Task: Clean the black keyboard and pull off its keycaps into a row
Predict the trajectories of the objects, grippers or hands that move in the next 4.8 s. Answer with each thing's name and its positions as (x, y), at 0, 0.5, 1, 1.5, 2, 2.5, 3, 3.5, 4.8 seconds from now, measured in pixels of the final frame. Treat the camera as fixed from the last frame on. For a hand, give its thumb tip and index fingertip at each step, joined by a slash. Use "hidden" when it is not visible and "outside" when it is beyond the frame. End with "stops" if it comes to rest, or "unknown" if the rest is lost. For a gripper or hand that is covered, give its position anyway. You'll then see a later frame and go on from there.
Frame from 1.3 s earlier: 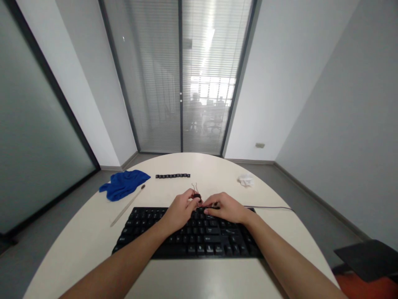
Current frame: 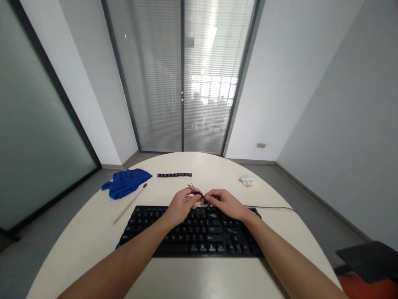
wire keycap puller: (197, 193) (198, 193) (188, 189) (189, 189) (189, 190) (189, 190) (189, 190) (189, 189) (203, 198)
black keycap: (205, 200) (209, 195) (208, 193) (204, 188) (196, 177) (194, 174) stops
left hand: (201, 196)/(202, 195) (202, 195)/(202, 195) (193, 189)/(191, 191) (192, 190)/(192, 191) (192, 189)/(192, 192) (192, 189)/(192, 193) (193, 190)/(192, 192) (193, 190)/(192, 193) (206, 201)/(207, 202)
right hand: (206, 196)/(203, 201) (209, 193)/(206, 193) (211, 195)/(209, 192) (209, 188)/(204, 188) (199, 179)/(197, 177) (197, 175)/(197, 175) (196, 175)/(196, 175) (195, 174)/(196, 173) (215, 192)/(211, 192)

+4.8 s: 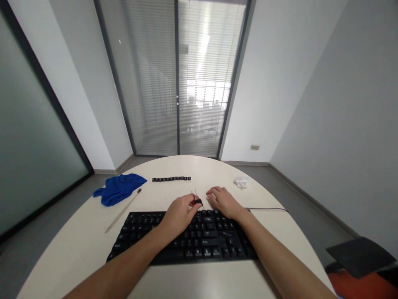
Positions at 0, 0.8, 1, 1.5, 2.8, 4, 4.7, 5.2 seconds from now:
wire keycap puller: (198, 202) (193, 198) (194, 198) (192, 198) stops
black keycap: hidden (202, 209) (203, 207) (201, 208) (207, 193) (195, 181) (193, 177) (192, 177)
left hand: (201, 204)/(202, 206) (199, 198)/(195, 199) (200, 199)/(196, 200) (199, 199)/(195, 200) (196, 197)/(193, 199) stops
right hand: (209, 195)/(206, 195) (204, 214)/(201, 209) (203, 212)/(201, 208) (204, 214)/(202, 204) (209, 195)/(208, 192) (198, 183)/(196, 180) (195, 179)/(194, 176) (194, 180)/(193, 176)

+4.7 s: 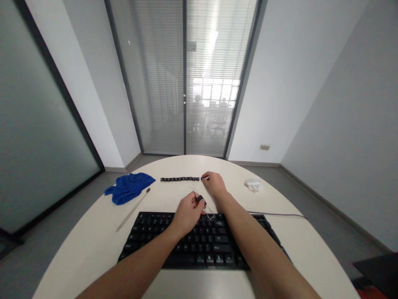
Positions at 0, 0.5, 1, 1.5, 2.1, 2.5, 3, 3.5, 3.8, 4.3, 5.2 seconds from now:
wire keycap puller: (200, 199) (200, 199) (200, 199) (203, 200) (211, 208) (210, 204) (205, 200) (204, 201) (202, 199) stops
black keyboard: (198, 239) (198, 239) (198, 239) (198, 239) (198, 239) (191, 244) stops
black keycap: hidden hidden hidden hidden hidden hidden (214, 217) (214, 218) (214, 213) (222, 209) (211, 189)
left hand: (205, 200)/(203, 204) (205, 200)/(203, 203) (205, 200)/(203, 204) (208, 201)/(206, 204) (215, 210)/(216, 211) (213, 208)/(211, 212) (212, 203)/(209, 205) (212, 202)/(209, 205) (209, 200)/(206, 203) (205, 200)/(203, 203) (205, 199)/(204, 202)
right hand: (204, 180)/(202, 177) (203, 181)/(202, 177) (205, 182)/(205, 176) (215, 195)/(212, 192) (223, 205)/(224, 214) (219, 207)/(215, 211) (217, 221)/(212, 217) (215, 221)/(213, 218) (217, 214)/(212, 210) (224, 208)/(220, 207) (215, 190)/(212, 188)

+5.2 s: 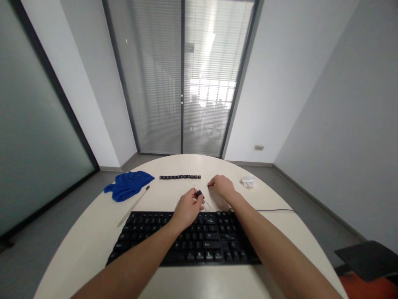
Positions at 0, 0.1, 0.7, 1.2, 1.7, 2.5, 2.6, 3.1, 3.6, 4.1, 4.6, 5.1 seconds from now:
wire keycap puller: (198, 194) (198, 194) (198, 194) (198, 194) (199, 194) (204, 197) (205, 198) (206, 198) (214, 203) (207, 199) (208, 199) (204, 196)
black keycap: (209, 186) (207, 183) (205, 177) stops
left hand: (203, 195)/(202, 198) (203, 195)/(202, 198) (204, 195)/(202, 199) (205, 195)/(202, 199) (205, 196)/(202, 199) (210, 199)/(210, 201) (211, 200)/(210, 201) (210, 201)/(211, 202) (216, 206)/(214, 209) (213, 202)/(212, 204) (215, 201)/(211, 202) (211, 198)/(208, 200)
right hand: (213, 187)/(210, 185) (211, 184)/(208, 182) (206, 178)/(204, 176) (204, 178)/(204, 176) (205, 178)/(204, 175) (210, 185)/(209, 178) (213, 190)/(211, 182) (221, 204)/(225, 213) (218, 202)/(221, 211) (218, 215)/(213, 212) (217, 215)/(213, 205) (215, 216)/(208, 211)

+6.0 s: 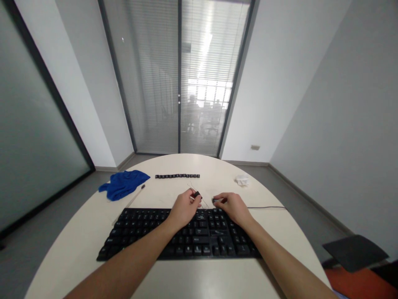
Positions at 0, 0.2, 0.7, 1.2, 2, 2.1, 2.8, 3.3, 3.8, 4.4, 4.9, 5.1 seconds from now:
wire keycap puller: (197, 195) (196, 195) (197, 196) (198, 195) (198, 196) (198, 195) (198, 196) (203, 197) (205, 200) stops
black keycap: (214, 200) (214, 200) (210, 187) (205, 179) (203, 176) stops
left hand: (204, 196)/(200, 199) (202, 196)/(200, 199) (201, 196)/(201, 200) (202, 196)/(201, 199) (202, 197)/(201, 200) (203, 197)/(202, 200) (203, 196)/(202, 199) (208, 199)/(209, 203) (209, 203)/(210, 207) (211, 206)/(210, 210) (213, 204)/(212, 210) (211, 202)/(211, 206)
right hand: (216, 202)/(213, 199) (216, 202)/(214, 200) (213, 191)/(211, 188) (207, 182)/(206, 179) (204, 178)/(203, 175) (204, 178)/(203, 175) (203, 177)/(203, 174) (208, 179)/(208, 176) (220, 210)/(219, 213) (216, 212)/(212, 210) stops

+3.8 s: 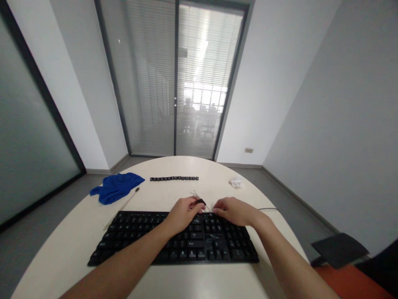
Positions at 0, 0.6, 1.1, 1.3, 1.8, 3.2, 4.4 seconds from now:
wire keycap puller: (200, 202) (203, 204) (204, 203) (202, 201) (199, 200) (200, 200) (195, 195)
left hand: (204, 205)/(205, 209) (205, 207)/(204, 212) (208, 206)/(207, 212) (206, 204)/(206, 208) (204, 201)/(205, 205) (205, 202)/(206, 204) (200, 196)/(200, 200)
right hand: (215, 212)/(214, 215) (211, 214)/(207, 212) (210, 215)/(206, 213) (212, 214)/(205, 211) (212, 214)/(205, 209) (210, 217)/(206, 200) (210, 209)/(207, 208)

